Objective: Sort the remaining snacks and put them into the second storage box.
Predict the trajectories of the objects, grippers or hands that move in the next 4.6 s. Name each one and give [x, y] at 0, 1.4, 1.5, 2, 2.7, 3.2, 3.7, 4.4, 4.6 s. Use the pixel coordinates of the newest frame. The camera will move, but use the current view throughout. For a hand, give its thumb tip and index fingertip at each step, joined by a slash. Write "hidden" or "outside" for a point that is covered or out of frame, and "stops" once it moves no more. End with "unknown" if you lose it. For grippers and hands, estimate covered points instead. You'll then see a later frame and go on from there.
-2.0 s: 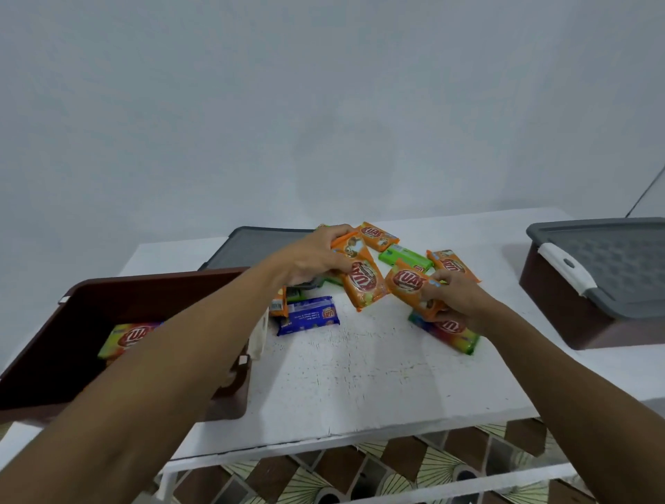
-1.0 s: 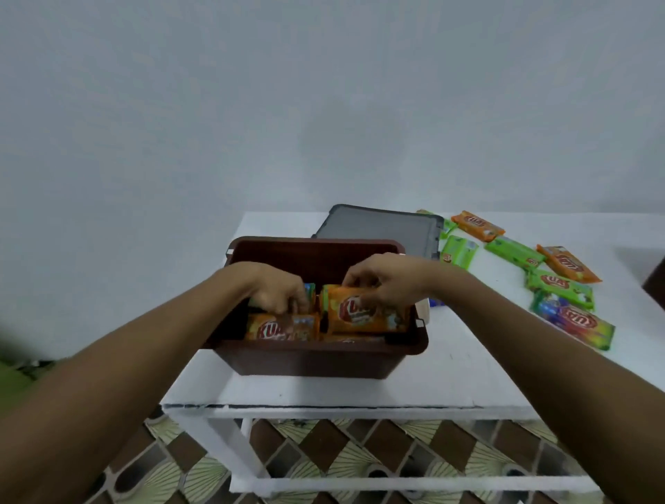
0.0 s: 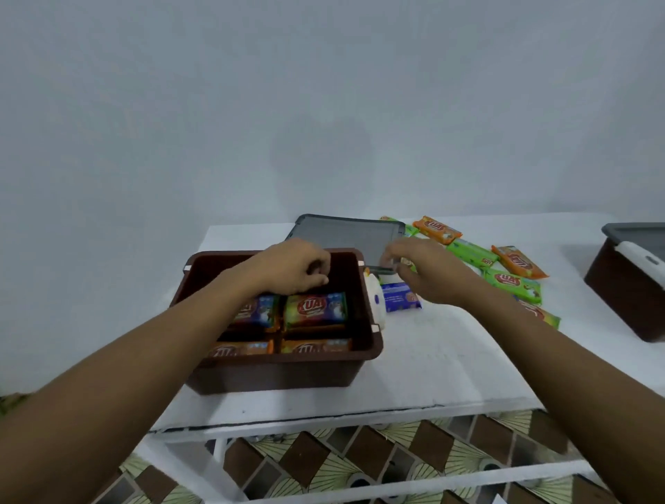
blue snack packet: [400, 297] [441, 296] [430, 299] [444, 280] [260, 276] [261, 312] [253, 306] [244, 303] [244, 303]
rainbow snack packet: [538, 314] [513, 305] [513, 305] [512, 291] [346, 256] [304, 304] [307, 304] [316, 302] [318, 301]
green snack packet: [512, 284] [512, 284] [512, 284] [512, 284] [512, 284] [512, 284] [512, 284] [494, 281] [501, 290]
left hand: [327, 279]/[322, 277] [438, 283]/[430, 285] [431, 276]/[421, 288] [444, 269]/[436, 252] [251, 265]/[257, 257] [258, 324]/[269, 295] [247, 317]/[250, 288] [431, 265]/[421, 257] [455, 281]/[441, 257]
right hand: [396, 263]/[384, 267] [500, 321]/[518, 286] [500, 321]/[523, 280] [495, 307]/[508, 273] [348, 244]/[347, 219] [303, 304]/[302, 287] [313, 306]/[308, 284] [491, 301]/[504, 275] [502, 306]/[518, 288]

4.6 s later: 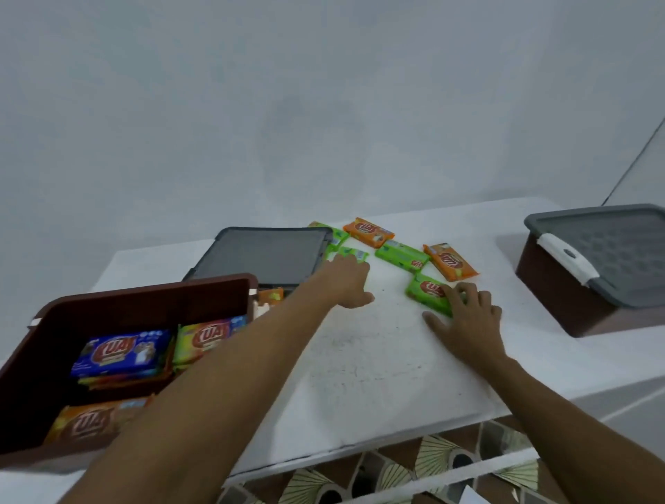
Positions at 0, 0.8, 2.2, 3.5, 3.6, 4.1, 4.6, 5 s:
green snack packet: [348, 257] [372, 294] [171, 317] [82, 417] stops
green snack packet: [432, 293] [427, 306] [271, 299] [201, 397] stops
orange snack packet: [270, 297] [270, 297] [270, 297] [270, 297] [270, 297] [270, 297] [276, 293] [281, 289]
left hand: [373, 294]/[362, 267] [351, 280]/[361, 282] [193, 294]/[192, 306] [204, 303]/[205, 305] [226, 290]/[226, 293] [291, 298]/[297, 282] [285, 334]/[305, 279] [292, 299]/[302, 262]
right hand: [428, 314]/[445, 292] [425, 319]/[439, 291] [253, 278]/[266, 289] [278, 302]/[271, 305] [319, 301]/[310, 301] [389, 293]/[383, 292] [379, 242]/[374, 237] [367, 247]/[370, 228]

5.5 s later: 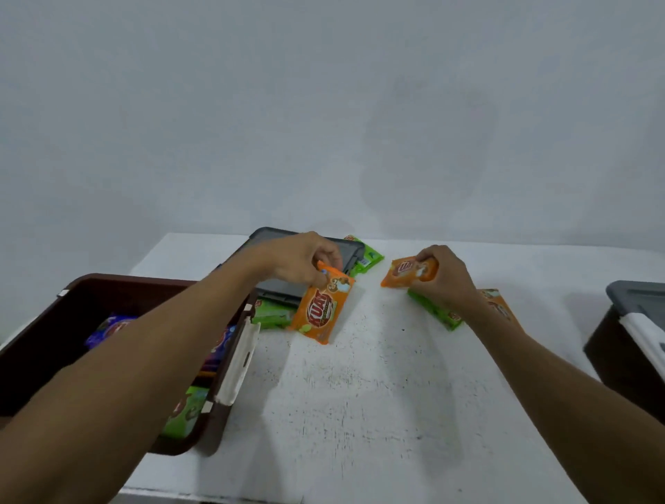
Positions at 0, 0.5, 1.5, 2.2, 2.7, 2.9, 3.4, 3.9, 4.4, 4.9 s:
orange snack packet: [322, 304] [366, 343] [141, 303] [129, 331] [123, 333] [119, 334] [124, 330] stops
orange snack packet: [409, 271] [437, 327] [237, 289] [206, 330] [204, 332] [193, 335] [201, 337] stops
rainbow snack packet: hidden hidden hidden hidden hidden hidden hidden hidden [333, 285] [376, 334]
left hand: [322, 284]/[336, 275] [375, 342]/[389, 319] [144, 333]/[159, 290] [122, 350]/[151, 310] [127, 352]/[135, 323] [140, 321]/[149, 316] [291, 322]/[300, 304] [368, 343]/[362, 307] [351, 311]/[327, 288] [381, 360]/[380, 330]
right hand: [406, 283]/[418, 260] [439, 336]/[447, 302] [185, 325]/[210, 284] [192, 338]/[184, 315] [181, 347]/[195, 326] [185, 333]/[196, 329] [389, 369]/[385, 354] [442, 346]/[445, 314] [443, 344]/[447, 314] [456, 340]/[484, 313]

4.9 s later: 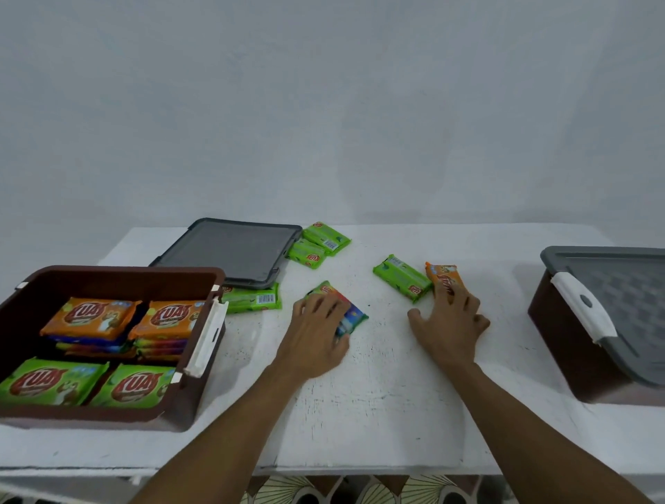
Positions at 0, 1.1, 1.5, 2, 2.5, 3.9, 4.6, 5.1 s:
rainbow snack packet: [341, 309] [345, 316] [334, 311] [332, 322] [174, 290] [67, 376] stops
orange snack packet: [445, 280] [411, 319] [404, 325] [403, 324] [278, 308] [133, 384] stops
left hand: [347, 333]/[346, 306] [344, 313]/[326, 314] [322, 299]/[317, 303] [350, 332]/[330, 300] [194, 261]/[186, 279] [92, 314]/[103, 319] [304, 273]/[300, 261] [345, 289]/[329, 267]
right hand: [416, 311]/[440, 285] [400, 335]/[425, 308] [396, 336]/[425, 304] [391, 340]/[415, 305] [258, 284]/[273, 296] [124, 345]/[129, 336] [382, 311]/[398, 284] [396, 306]/[413, 294]

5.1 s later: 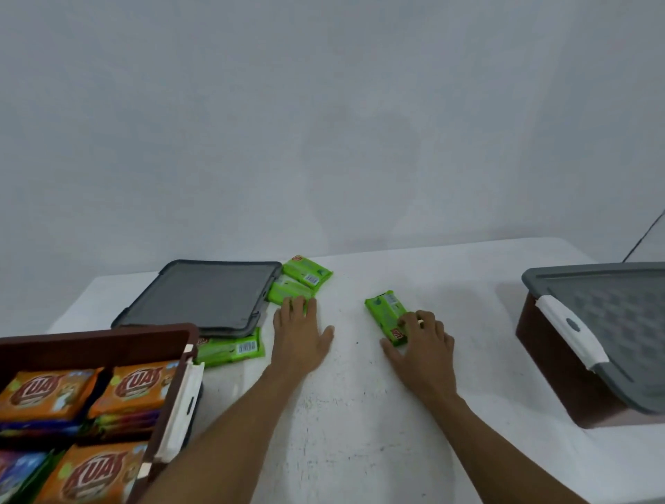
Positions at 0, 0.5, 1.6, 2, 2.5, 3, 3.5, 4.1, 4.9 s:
green snack packet: [290, 291] [317, 322] [329, 328] [327, 341] [344, 339] [339, 340] [305, 305] [58, 364] [66, 384]
green snack packet: [389, 315] [400, 320] [405, 324] [391, 333] [395, 328] [397, 328] [378, 324] [143, 341] [127, 380]
left hand: [331, 327]/[312, 304] [315, 341]/[326, 314] [333, 336]/[324, 327] [310, 341]/[328, 320] [341, 358]/[328, 319] [348, 357]/[334, 312] [310, 327]/[303, 284] [26, 404]/[61, 349] [42, 420]/[60, 369]
right hand: [385, 341]/[402, 326] [421, 321]/[416, 323] [419, 325]/[414, 322] [411, 352]/[390, 325] [387, 342]/[404, 322] [388, 346]/[409, 304] [362, 341]/[382, 314] [108, 378]/[123, 316] [104, 406]/[124, 379]

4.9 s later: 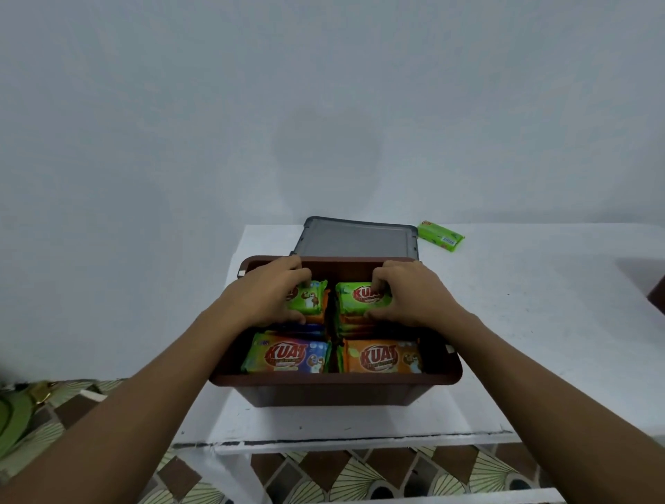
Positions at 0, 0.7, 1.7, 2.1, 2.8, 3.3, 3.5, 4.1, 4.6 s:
green snack packet: [306, 297] [284, 308] [267, 308] stops
green snack packet: [363, 297] [348, 310] [361, 307] stops
green snack packet: [422, 287] [422, 287] [422, 287] [422, 287] [450, 300] [483, 298] [479, 302] [488, 290] [484, 289]
green snack packet: [441, 236] [441, 236] [441, 236] [441, 236] [466, 259] [501, 274] [504, 275] [504, 276] [517, 276]
left hand: [307, 319]/[309, 284] [299, 335]/[296, 291] [474, 290]/[444, 274] [483, 307]/[460, 292] [475, 319]/[453, 296] [480, 310]/[441, 264] [467, 320]/[459, 291] [466, 269]/[457, 275] [478, 298]/[463, 280]
right hand: [363, 312]/[375, 293] [349, 303]/[357, 297] [496, 297]/[488, 285] [475, 273]/[468, 258] [480, 274]/[478, 263] [518, 289]/[521, 260] [518, 288]/[523, 259] [523, 288]/[520, 262] [543, 269]/[531, 266]

